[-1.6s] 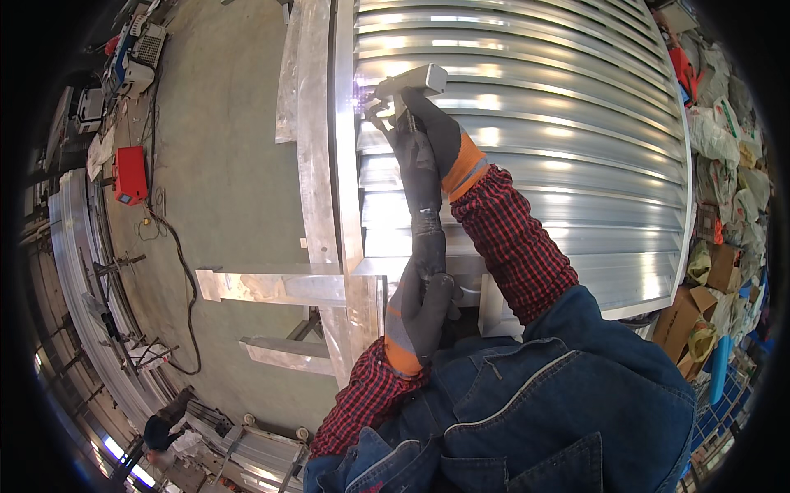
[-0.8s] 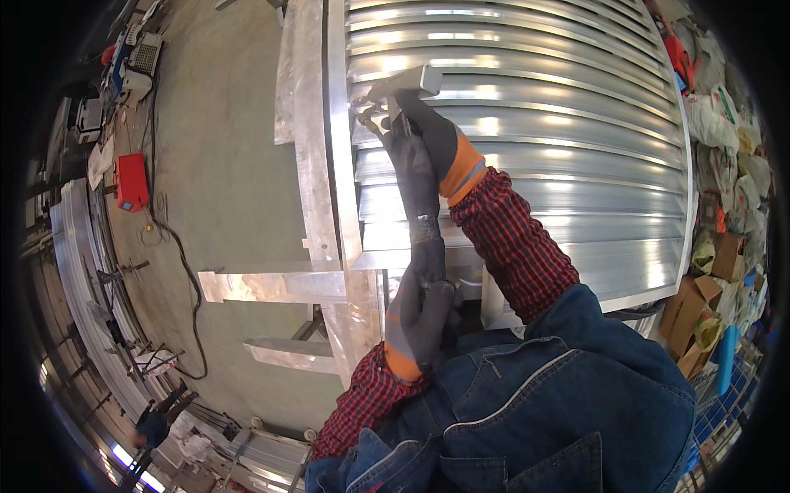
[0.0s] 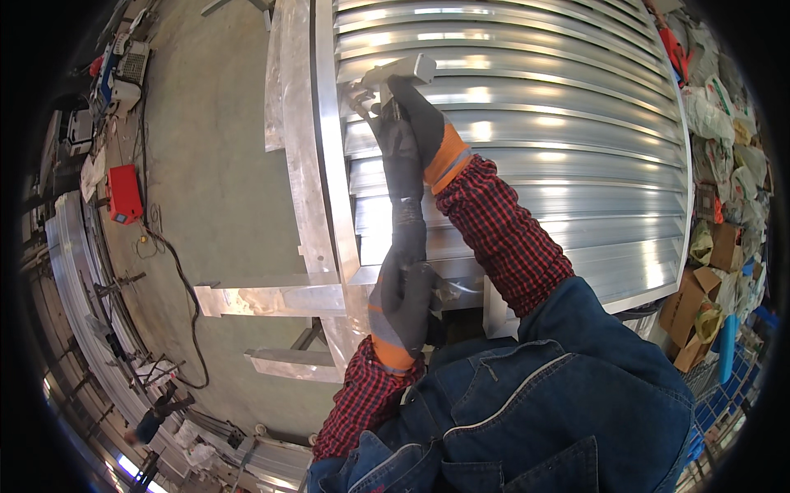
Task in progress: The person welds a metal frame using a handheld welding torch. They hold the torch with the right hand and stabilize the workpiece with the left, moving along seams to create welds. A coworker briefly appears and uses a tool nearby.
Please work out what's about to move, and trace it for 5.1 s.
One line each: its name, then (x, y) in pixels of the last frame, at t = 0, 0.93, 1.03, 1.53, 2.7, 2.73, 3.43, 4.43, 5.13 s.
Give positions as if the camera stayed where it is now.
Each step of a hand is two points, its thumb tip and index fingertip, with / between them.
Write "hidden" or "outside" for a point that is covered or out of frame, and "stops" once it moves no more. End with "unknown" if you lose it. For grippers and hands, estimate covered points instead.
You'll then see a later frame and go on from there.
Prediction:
silver handheld laser welding torch with black wrapped cable: (394, 116) (399, 111) (398, 113) (402, 117) (403, 165) (403, 166) (394, 162) (385, 166) (385, 172)
left hand: (416, 267)/(427, 265) (434, 253)/(437, 248) (434, 254)/(437, 248) (436, 262)/(440, 258) (430, 331)/(434, 318) (430, 330)/(434, 318) (427, 323)/(432, 314) (423, 324)/(432, 315) (424, 332)/(430, 319)
right hand: (397, 83)/(375, 96) (399, 73)/(381, 85) (400, 74)/(381, 86) (400, 78)/(381, 91) (410, 130)/(388, 159) (410, 130)/(388, 159) (400, 129)/(379, 156) (383, 127)/(372, 154) (383, 138)/(371, 158)

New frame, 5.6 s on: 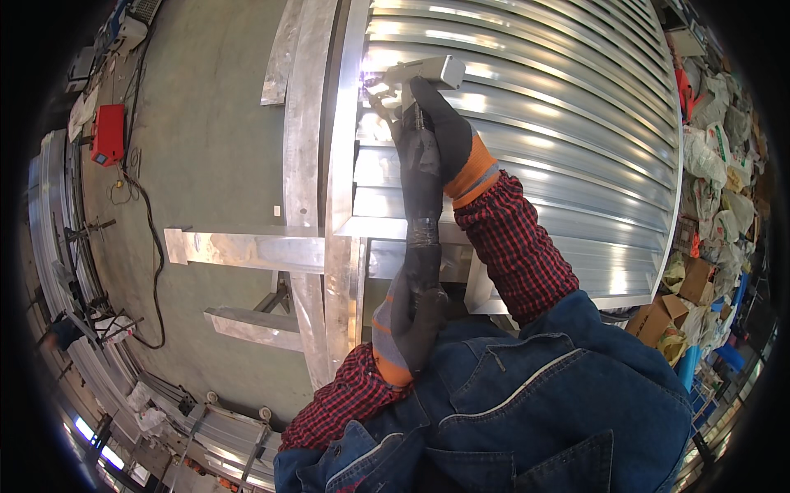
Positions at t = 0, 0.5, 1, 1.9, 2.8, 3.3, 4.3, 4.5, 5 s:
left hand: (428, 292)/(430, 279) (429, 298)/(428, 282) (431, 307)/(433, 295) (425, 272)/(430, 263) (425, 268)/(431, 268) (425, 278)/(429, 272) (423, 296)/(430, 292) (424, 300)/(428, 293) (421, 307)/(426, 293)
right hand: (422, 85)/(400, 99) (422, 87)/(401, 103) (422, 96)/(397, 109) (426, 72)/(403, 94) (418, 70)/(398, 91) (420, 74)/(398, 98) (414, 95)/(392, 114) (419, 91)/(393, 116) (420, 92)/(392, 121)

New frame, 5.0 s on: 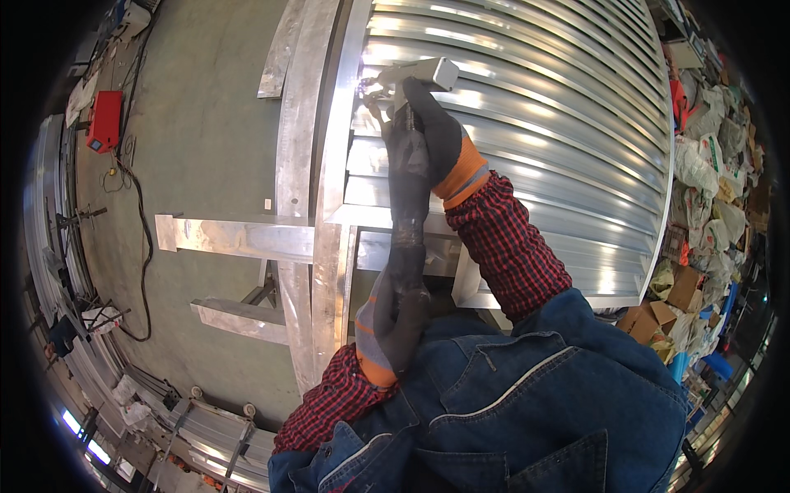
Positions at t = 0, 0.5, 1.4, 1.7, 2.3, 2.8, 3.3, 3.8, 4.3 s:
silver handheld laser welding torch with black wrapped cable: (405, 118) (420, 121) (419, 109) (417, 104) (425, 102) (426, 103) (429, 110) (418, 147) (405, 159)
left hand: (409, 291)/(414, 279) (397, 296)/(406, 282) (401, 258)/(409, 247) (405, 250)/(413, 247) (427, 246)/(430, 242) (433, 246)/(435, 242) (433, 259)/(433, 253) (403, 305)/(415, 286) (404, 305)/(413, 290)
right hand: (416, 83)/(387, 110) (441, 96)/(407, 121) (434, 82)/(407, 89) (431, 78)/(405, 85) (434, 71)/(408, 79) (437, 71)/(408, 71) (442, 77)/(416, 85) (441, 120)/(411, 140) (427, 126)/(400, 146)

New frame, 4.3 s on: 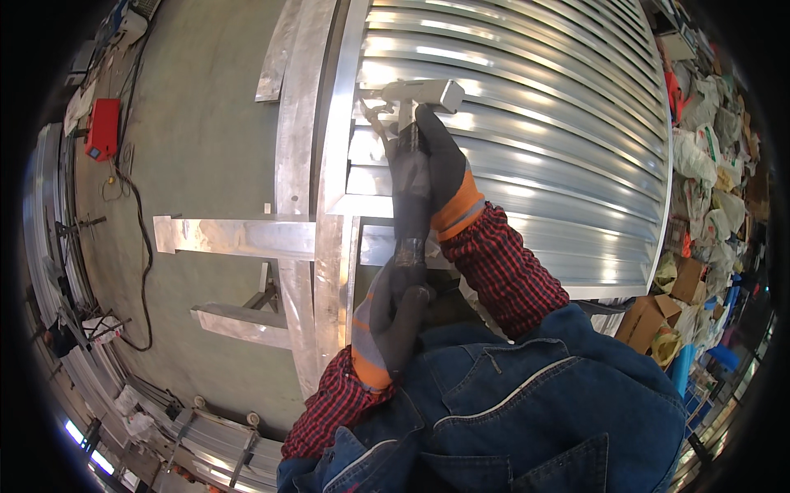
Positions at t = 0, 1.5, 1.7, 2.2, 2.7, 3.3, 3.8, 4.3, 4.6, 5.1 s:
silver handheld laser welding torch with black wrapped cable: (409, 139) (413, 130) (413, 133) (413, 140) (412, 146) (415, 158) (445, 147) (417, 136) (407, 134) (400, 134)
left hand: (412, 291)/(420, 276) (429, 275)/(436, 256) (430, 279)/(435, 259) (436, 287)/(433, 262) (429, 295)/(437, 274) (423, 314)/(436, 297) (403, 193)/(397, 162) (386, 162)/(379, 134) (392, 152)/(380, 130) (405, 157)/(400, 133)
right hand: (429, 108)/(403, 130) (427, 96)/(403, 109) (426, 100)/(401, 112) (426, 103)/(400, 113) (427, 107)/(399, 118) (433, 120)/(402, 136) (464, 121)/(434, 136) (437, 111)/(409, 116) (427, 105)/(400, 116) (415, 106)/(393, 116)

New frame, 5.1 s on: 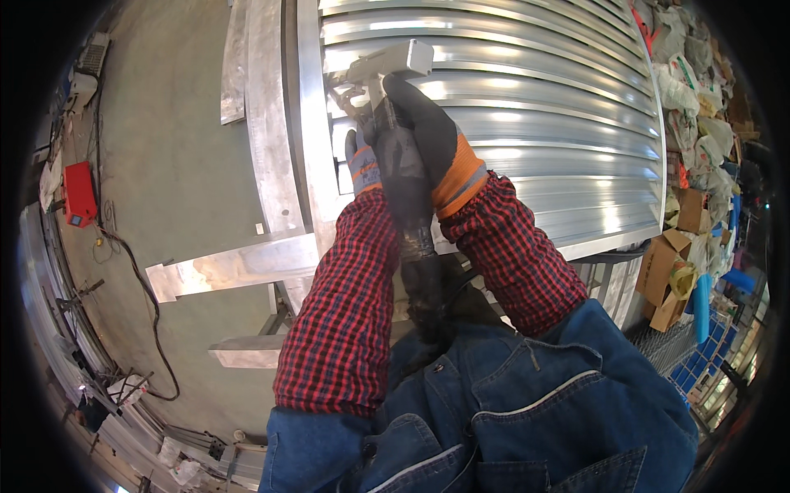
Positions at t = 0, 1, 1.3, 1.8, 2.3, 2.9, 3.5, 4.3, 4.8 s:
silver handheld laser welding torch with black wrapped cable: (385, 117) (390, 117) (392, 118) (396, 125) (398, 131) (402, 136) (403, 112) (393, 109) (394, 109)
right hand: (394, 83)/(372, 99) (396, 80)/(370, 98) (397, 85)/(373, 104) (402, 90)/(375, 105) (404, 98)/(379, 114) (413, 101)/(388, 112) (412, 73)/(387, 89) (398, 69)/(375, 87) (398, 69)/(373, 91)

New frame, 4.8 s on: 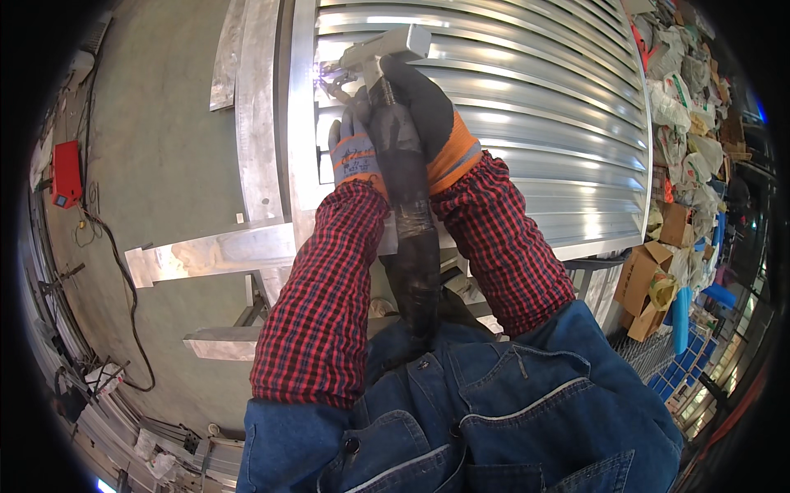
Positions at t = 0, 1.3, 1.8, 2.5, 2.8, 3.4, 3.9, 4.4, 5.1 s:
silver handheld laser welding torch with black wrapped cable: (381, 100) (388, 109) (389, 115) (390, 108) (390, 110) (391, 105) (391, 103) (394, 104) (405, 101)
left hand: (387, 139)/(373, 112) (382, 139)/(364, 116) (381, 146)/(367, 121) (365, 142)/(358, 123) (364, 145)/(354, 125) (356, 153)/(343, 135) (363, 147)/(348, 121) (360, 149)/(348, 128) (374, 141)/(362, 115)
right hand: (389, 61)/(362, 81) (395, 74)/(366, 88) (397, 80)/(369, 94) (410, 76)/(379, 100) (403, 84)/(376, 98) (405, 79)/(378, 91) (404, 76)/(376, 87) (406, 76)/(376, 85) (422, 72)/(392, 86)

